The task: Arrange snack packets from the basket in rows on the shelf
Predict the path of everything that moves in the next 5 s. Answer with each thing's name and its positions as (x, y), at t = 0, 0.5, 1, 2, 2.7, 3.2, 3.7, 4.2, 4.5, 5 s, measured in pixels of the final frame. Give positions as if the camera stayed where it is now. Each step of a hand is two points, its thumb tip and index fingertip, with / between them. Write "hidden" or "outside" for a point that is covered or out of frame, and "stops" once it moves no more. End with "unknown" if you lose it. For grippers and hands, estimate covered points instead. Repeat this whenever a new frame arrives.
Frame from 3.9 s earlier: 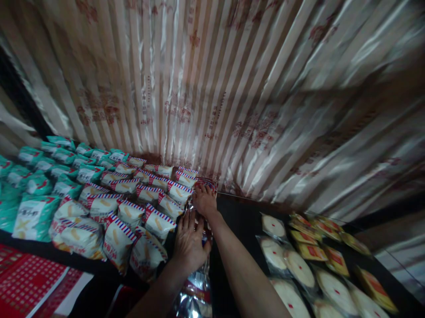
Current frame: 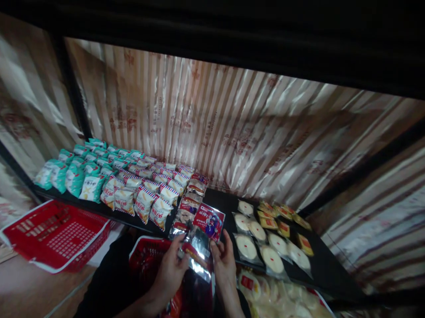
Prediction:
red and silver foil snack packet: (203, 238) (198, 195) (196, 187) (196, 185) (194, 190) stops
red and silver foil snack packet: hidden hidden hidden hidden hidden hidden (157, 280) (177, 274) (192, 287) (197, 251)
left hand: (188, 254)/(187, 238) (193, 215)/(199, 205) (192, 207)/(194, 197) (193, 206)/(197, 199) (167, 287)/(170, 291) (147, 275)/(152, 263) (155, 285)/(157, 270) (175, 315)/(188, 298) (173, 295)/(177, 275) (185, 262)/(184, 247)
right hand: (214, 240)/(221, 230) (208, 194)/(209, 190) (202, 190)/(203, 186) (192, 184)/(195, 180) (192, 251)/(191, 242) (161, 291)/(154, 289) (155, 301)/(160, 271) (173, 297)/(167, 299) (196, 280)/(190, 280) (207, 248)/(209, 242)

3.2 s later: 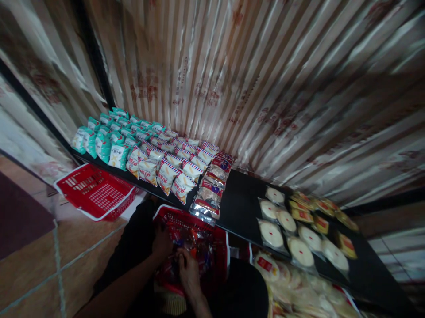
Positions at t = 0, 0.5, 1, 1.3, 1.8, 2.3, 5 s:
red and silver foil snack packet: hidden (178, 245) (199, 247) (215, 263) (222, 232) (220, 187) (216, 178)
left hand: (169, 239)/(173, 229) (177, 250)/(179, 237) (198, 284)/(212, 273) (197, 267)/(201, 250) (210, 241)/(208, 225) (210, 199)/(215, 188) outside
right hand: (182, 254)/(175, 251) (176, 260)/(180, 238) (194, 265)/(188, 264) (220, 258)/(211, 255) (234, 232)/(235, 225) (232, 186)/(237, 180) (190, 260)/(184, 255)

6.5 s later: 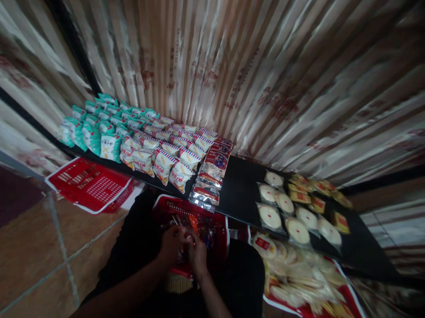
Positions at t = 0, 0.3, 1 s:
red and silver foil snack packet: (185, 241) (191, 245) (216, 234)
left hand: (186, 229)/(185, 234) (188, 238)/(186, 244) (200, 238)/(198, 237)
right hand: (191, 237)/(186, 230) (198, 241)/(192, 237) (234, 229)/(226, 223)

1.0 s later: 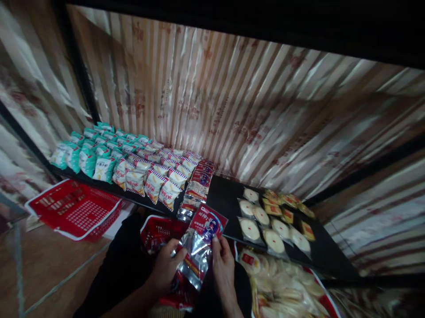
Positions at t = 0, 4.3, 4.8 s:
red and silver foil snack packet: (201, 245) (197, 193) (197, 193)
left hand: (187, 249)/(185, 250) (165, 258)/(171, 249) unknown

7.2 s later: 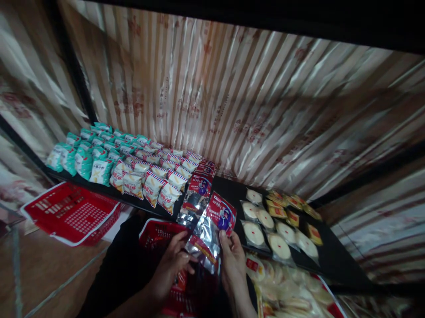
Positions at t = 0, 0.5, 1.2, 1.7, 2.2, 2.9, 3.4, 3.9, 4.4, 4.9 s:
red and silver foil snack packet: (211, 231) (201, 193) (200, 184) (199, 183) (200, 186) (200, 186) (200, 186) (200, 186) (200, 186) hidden
red and silver foil snack packet: hidden hidden hidden hidden hidden (167, 269) (170, 267) (210, 246) (226, 219) (215, 176)
left hand: (187, 254)/(187, 235) (193, 228)/(198, 208) (200, 209)/(202, 195) (200, 208)/(202, 195) (193, 255)/(193, 261) (154, 264)/(155, 263) (176, 282)/(176, 278) (196, 256)/(209, 239) (207, 246)/(218, 228) (214, 200)/(217, 186)
right hand: (223, 232)/(222, 230) (207, 188)/(211, 185) (207, 180)/(212, 175) (205, 182)/(210, 178) (211, 228)/(214, 219) (167, 290)/(164, 286) (163, 290)/(164, 290) (201, 270)/(199, 263) (226, 228)/(225, 223) (220, 177)/(222, 176)

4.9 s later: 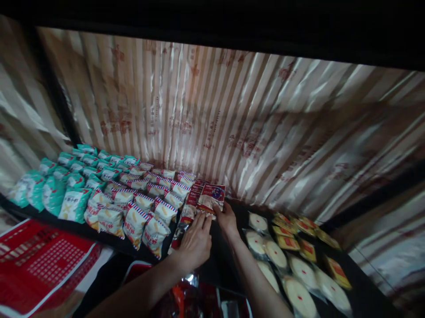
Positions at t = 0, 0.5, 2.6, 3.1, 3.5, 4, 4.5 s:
red and silver foil snack packet: (210, 201) (203, 191) stops
left hand: (208, 237)/(212, 217) (209, 218)/(205, 204) unknown
right hand: (215, 204)/(218, 201) (206, 191)/(209, 186) outside unknown

